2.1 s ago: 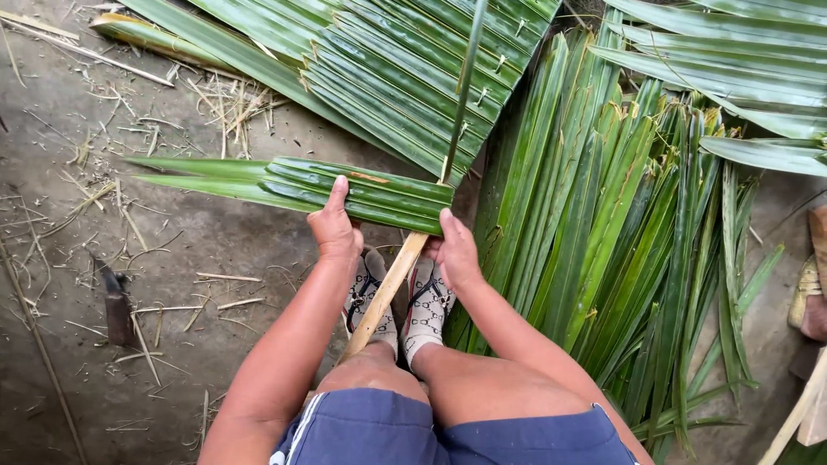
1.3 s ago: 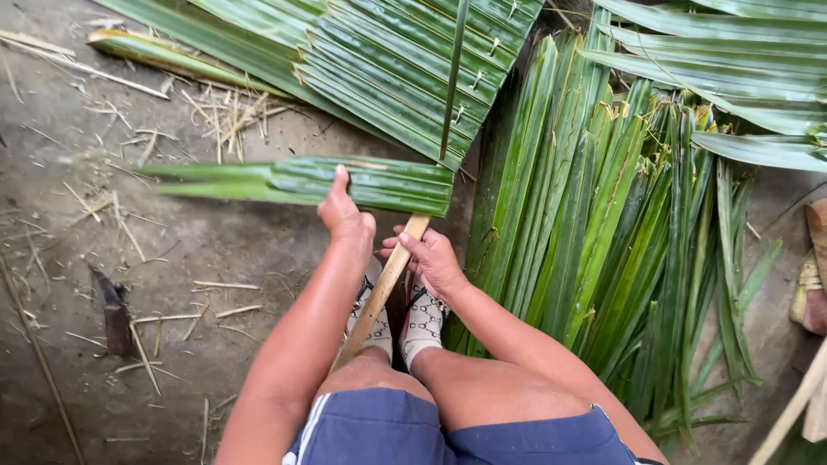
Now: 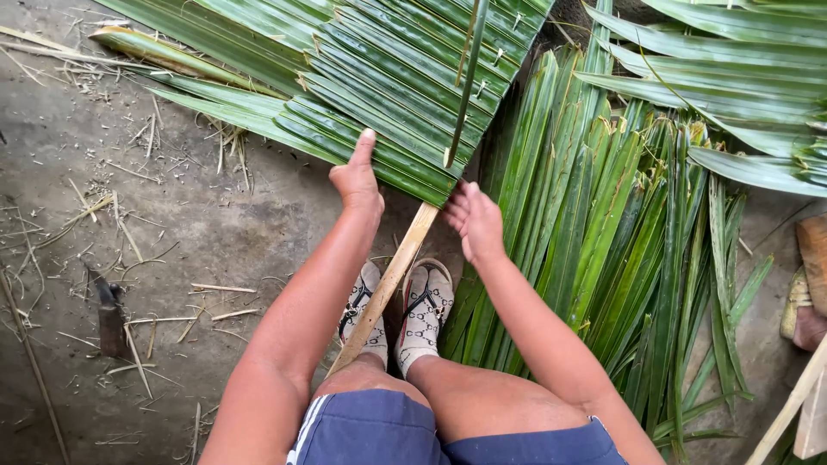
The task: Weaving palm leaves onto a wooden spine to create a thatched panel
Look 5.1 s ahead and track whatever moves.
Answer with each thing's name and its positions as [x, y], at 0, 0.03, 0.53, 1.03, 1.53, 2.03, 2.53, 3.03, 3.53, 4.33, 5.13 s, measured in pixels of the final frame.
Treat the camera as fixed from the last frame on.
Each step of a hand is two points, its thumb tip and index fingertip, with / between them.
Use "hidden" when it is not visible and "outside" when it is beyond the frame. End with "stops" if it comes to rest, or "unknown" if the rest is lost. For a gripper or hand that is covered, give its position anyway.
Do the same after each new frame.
thatched palm panel on wooden spine: [416, 75] [416, 75] [420, 75] [429, 60] [431, 51] [426, 55] [427, 61] [435, 51] [436, 44] [445, 26] [441, 37]
folded green palm leaves: [329, 138] [330, 140] [332, 132] [328, 132] [329, 130] [327, 130] [325, 131] [324, 128] [321, 120] [331, 116] [329, 123]
thin green stitching strip: [470, 71] [470, 71] [470, 71] [470, 71] outside [564, 212] [441, 303] [376, 308] [369, 322] [229, 263] [267, 269]
left hand: [373, 129]/[362, 150] [377, 131]/[364, 154] [426, 157]/[406, 161] [427, 156]/[410, 159] [426, 158]/[410, 162] [428, 158]/[412, 162] [427, 162]/[411, 165] [428, 164]/[411, 166] [422, 160]/[406, 164] [420, 134]/[414, 146] [415, 135]/[412, 153]
right hand: [471, 184]/[462, 185] [474, 177]/[464, 180] [449, 170]/[453, 174] [473, 164]/[477, 165] [465, 76]/[470, 68] [468, 167]/[470, 165] [448, 172]/[450, 176] [447, 174]/[451, 176] [446, 169]/[448, 173] [458, 171]/[456, 158] [463, 185]/[455, 175]

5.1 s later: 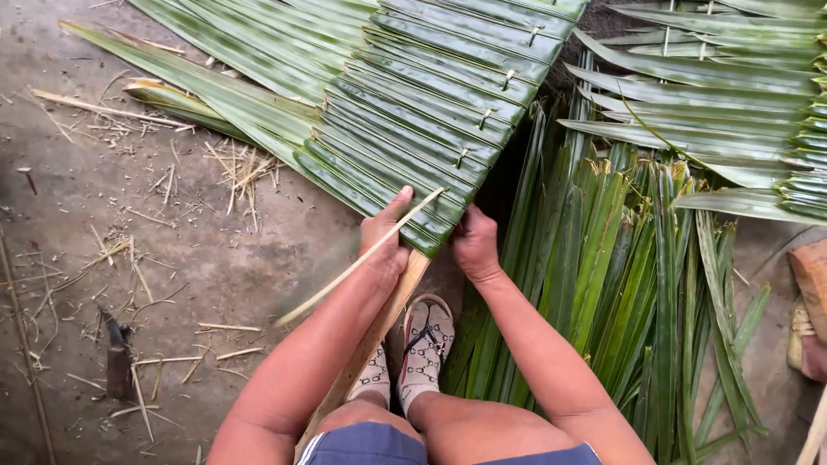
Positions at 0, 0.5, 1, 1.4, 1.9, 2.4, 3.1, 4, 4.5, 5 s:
thin green stitching strip: [279, 323] [298, 294] [311, 314] [320, 309] [314, 309] [328, 314] [433, 298] [486, 258] [466, 210] [480, 211]
left hand: [409, 187]/[407, 202] [413, 178]/[410, 198] [409, 183]/[408, 201] [409, 186]/[406, 204] [410, 182]/[407, 202] [411, 185]/[406, 204] [421, 198]/[408, 204] [428, 213]/[418, 218] stops
right hand: [455, 230]/[446, 221] [474, 251]/[461, 239] [439, 229]/[434, 228] [428, 233]/[429, 233] [424, 232]/[427, 233] [423, 231]/[425, 227] [451, 238]/[451, 237] [429, 255]/[425, 247] [399, 308]/[395, 312] [507, 160]/[501, 152]

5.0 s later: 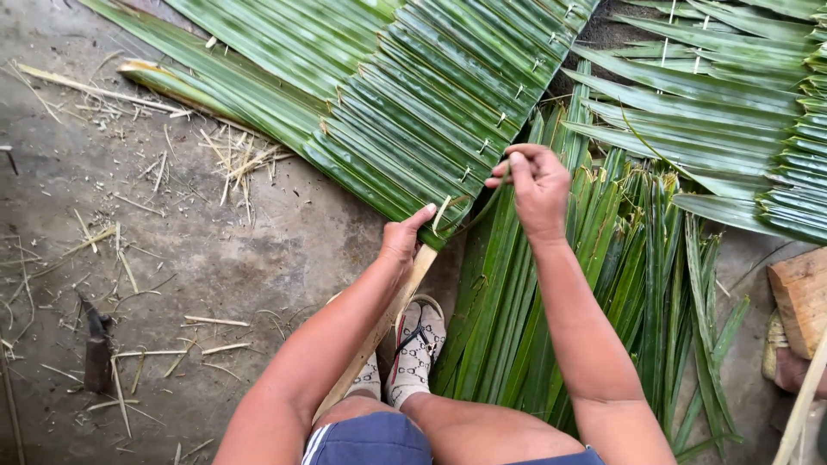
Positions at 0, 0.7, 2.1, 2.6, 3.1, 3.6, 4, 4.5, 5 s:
thin green stitching strip: [488, 204] [478, 172] [480, 177] [484, 176] [479, 175] [484, 183] [442, 192] [448, 169] [409, 147]
right hand: [516, 154]/[510, 147] [470, 151]/[466, 148] [439, 220]/[446, 231] [433, 231]/[447, 212] [437, 225]/[436, 224] [425, 248]/[438, 221] [418, 258]/[418, 257] [436, 235]/[433, 230] [415, 264]/[413, 276]

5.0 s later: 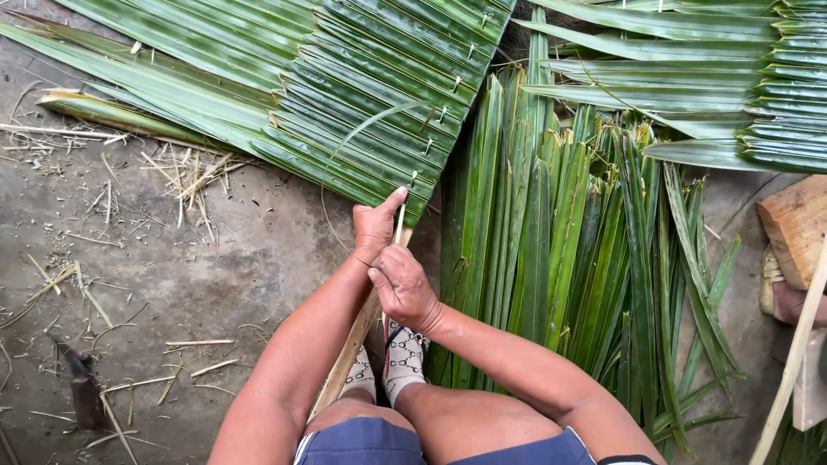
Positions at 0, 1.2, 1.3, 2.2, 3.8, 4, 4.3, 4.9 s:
thin green stitching strip: [344, 142] [467, 152] stops
long green palm leaf: hidden hidden hidden hidden hidden [793, 270] [571, 387] [473, 356]
left hand: [409, 191]/[398, 197] [405, 399]/[404, 410] [404, 410]/[400, 423] [439, 349]/[446, 332] [522, 339]/[525, 300] [531, 372]/[540, 299] [520, 405]/[546, 315] [415, 303]/[415, 283]
right hand: [371, 266]/[373, 278] outside unknown

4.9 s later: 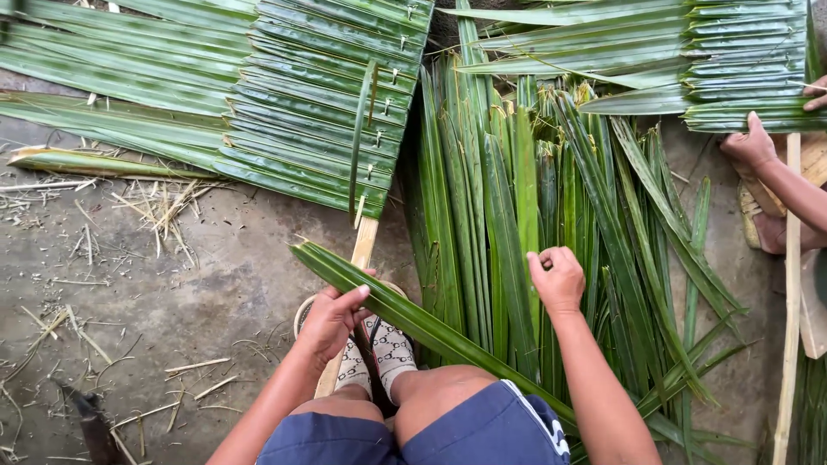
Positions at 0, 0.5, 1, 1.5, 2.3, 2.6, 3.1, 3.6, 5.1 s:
long green palm leaf: [433, 333] [426, 333] [401, 325] [400, 327] [412, 305] [432, 264] [417, 267] [414, 264] [433, 273]
long green palm leaf: [527, 220] [514, 233] [419, 301] [414, 303] [422, 287] [442, 248] [427, 251] [425, 249] [440, 257]
left hand: [369, 291]/[370, 273] [358, 279]/[357, 272] [354, 283]/[352, 277] [348, 280]/[347, 276] [293, 244]/[289, 247] [272, 221]/[266, 228] [276, 217]/[270, 222] [275, 216]/[271, 221] [355, 236]/[347, 246]
right hand: [532, 258]/[543, 266] [512, 293]/[534, 228] [421, 289]/[433, 298] [406, 295]/[418, 308] [395, 286]/[390, 254] [388, 246]/[380, 231] [387, 253]/[381, 237] [388, 251]/[384, 235] [364, 246]/[371, 244]

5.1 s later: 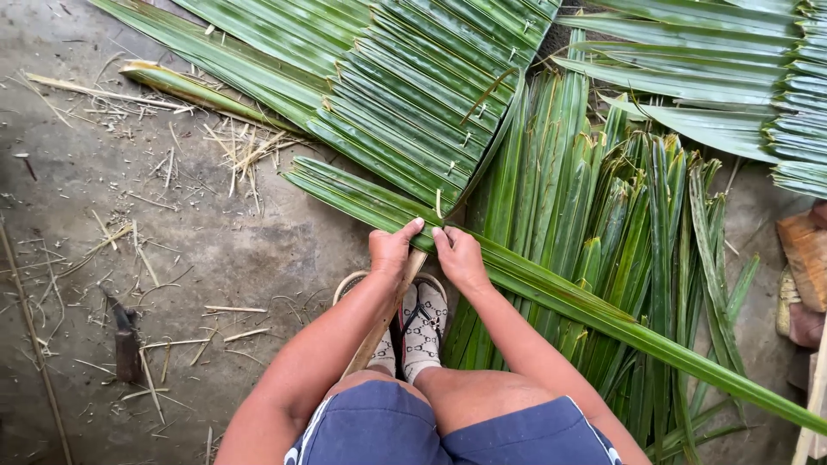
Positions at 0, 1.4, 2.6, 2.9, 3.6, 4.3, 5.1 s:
thatched palm panel on wooden spine: [421, 85] [421, 85] [421, 85] [421, 85] [417, 59] [419, 65] [419, 70]
long green palm leaf: [491, 275] [311, 192] [293, 234] [289, 193] [288, 174] [290, 160] [305, 141]
long green palm leaf: [499, 262] [311, 167] [293, 220] [289, 179] [288, 163] [290, 148] [308, 131]
left hand: [424, 223]/[411, 230] [352, 186]/[312, 175] [299, 211]/[287, 217] [301, 171]/[296, 182] [310, 154]/[310, 170] [314, 140]/[313, 153] [369, 141]/[355, 155]
right hand: [432, 234]/[435, 233] [433, 212]/[434, 208] [439, 223]/[430, 222] [437, 207]/[426, 203] [390, 270]/[381, 268] [391, 269]/[383, 270] [437, 177]/[443, 173]

